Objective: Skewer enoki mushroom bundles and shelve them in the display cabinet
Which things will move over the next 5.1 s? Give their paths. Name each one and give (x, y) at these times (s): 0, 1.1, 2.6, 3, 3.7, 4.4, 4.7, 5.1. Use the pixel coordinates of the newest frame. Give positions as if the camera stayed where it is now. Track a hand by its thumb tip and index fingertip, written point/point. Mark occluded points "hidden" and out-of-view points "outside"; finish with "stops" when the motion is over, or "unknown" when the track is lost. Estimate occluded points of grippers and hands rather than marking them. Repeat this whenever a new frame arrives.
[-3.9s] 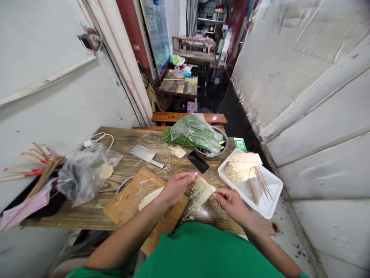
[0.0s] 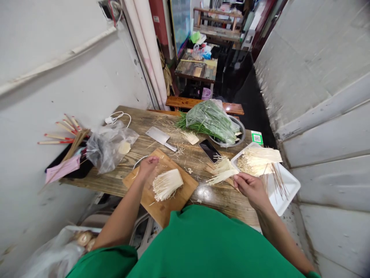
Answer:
skewered enoki mushroom bundle: (223, 171) (205, 187) (207, 186) (207, 186) (208, 188) (208, 188) (208, 187) (210, 175)
right hand: (234, 176)/(235, 186) (216, 187)/(220, 199) (218, 186)/(222, 199) (218, 187)/(223, 200) (219, 188)/(224, 202) (219, 189)/(224, 202) (218, 188)/(223, 201) (222, 176)/(225, 189)

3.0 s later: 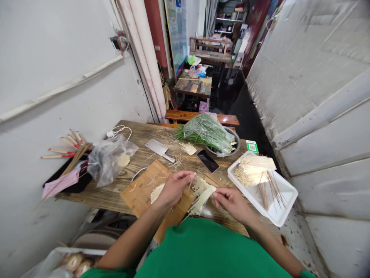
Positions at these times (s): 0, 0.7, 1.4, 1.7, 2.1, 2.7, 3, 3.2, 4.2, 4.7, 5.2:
skewered enoki mushroom bundle: (203, 194) (204, 195) (204, 195) (204, 194) (205, 183) (211, 181) stops
left hand: (195, 177)/(195, 175) (195, 178)/(195, 177) (196, 178)/(196, 177) (198, 180)/(198, 178) (198, 171)/(201, 160) (207, 166)/(209, 161) (208, 164)/(209, 160) (209, 165)/(209, 162) (209, 167)/(207, 163) stops
right hand: (213, 194)/(218, 207) (214, 195)/(219, 209) (214, 196)/(220, 210) (213, 195)/(219, 208) (216, 184)/(220, 196) (223, 181)/(226, 194) (223, 183)/(226, 196) (224, 184)/(227, 197) (225, 185)/(228, 198) stops

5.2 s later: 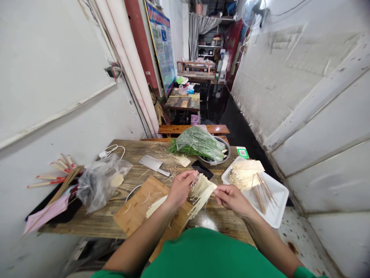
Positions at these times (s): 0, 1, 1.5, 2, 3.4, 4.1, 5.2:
skewered enoki mushroom bundle: (203, 190) (203, 190) (204, 191) (203, 191) (205, 184) (198, 183) (180, 180)
left hand: (198, 174)/(198, 173) (199, 176)/(199, 175) (200, 176)/(200, 176) (199, 177)/(200, 175) (191, 180)/(188, 174) (201, 182)/(200, 174) (176, 175)/(180, 175)
right hand: (214, 191)/(220, 204) (214, 192)/(220, 205) (215, 193)/(221, 207) (215, 193)/(221, 207) (220, 187)/(222, 197) (219, 193)/(213, 195) (184, 194)/(182, 199)

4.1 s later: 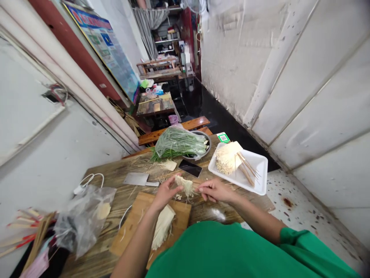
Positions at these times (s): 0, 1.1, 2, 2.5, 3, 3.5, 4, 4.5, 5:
skewered enoki mushroom bundle: (185, 185) (168, 189) (170, 186) (173, 182) (219, 150) (229, 152) (230, 155) stops
black smartphone: (190, 168) (190, 168) (190, 168) (190, 168) (190, 168) (190, 168) (188, 167) (186, 169) (161, 197)
left hand: (181, 186)/(180, 178) (157, 187)/(162, 185) (163, 187)/(164, 186) (158, 189)/(164, 186) (172, 200)/(172, 204) (175, 204)/(175, 203) (179, 201)/(178, 188) (171, 211)/(177, 196) (149, 200)/(161, 191)
right hand: (198, 191)/(195, 194) (171, 203)/(170, 209) (173, 202)/(172, 209) (189, 186)/(186, 189) (228, 157)/(224, 157) (238, 156)/(238, 156) (191, 176)/(193, 163) (187, 178)/(190, 165) (157, 204)/(162, 191)

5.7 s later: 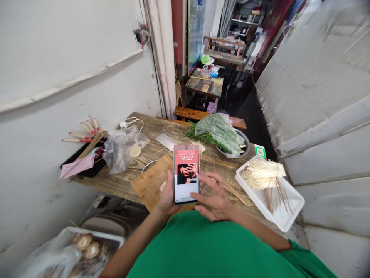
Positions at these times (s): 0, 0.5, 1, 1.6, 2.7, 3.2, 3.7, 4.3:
black smartphone: (186, 175) (190, 178) (190, 183) (192, 189) (196, 185) (197, 187) (194, 185) (194, 185)
left hand: (174, 171)/(195, 169) (176, 173)/(199, 172) (177, 176)/(199, 174) (179, 181)/(198, 176) (182, 176)/(205, 176) (183, 179)/(206, 181) (180, 178)/(203, 179) (180, 178)/(203, 178)
right hand: (197, 208)/(192, 198) (207, 190)/(211, 166) (207, 207)/(205, 189) (192, 192)/(193, 168) (220, 164)/(214, 151) (210, 188)/(209, 168) (205, 192)/(204, 174) (206, 191)/(205, 172)

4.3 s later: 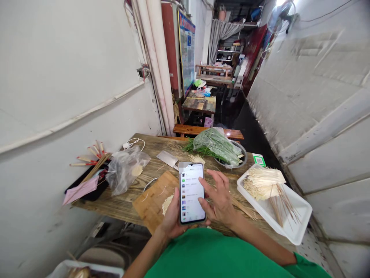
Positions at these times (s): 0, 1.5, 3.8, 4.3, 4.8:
black smartphone: (192, 193) (193, 193) hidden hidden (123, 190)

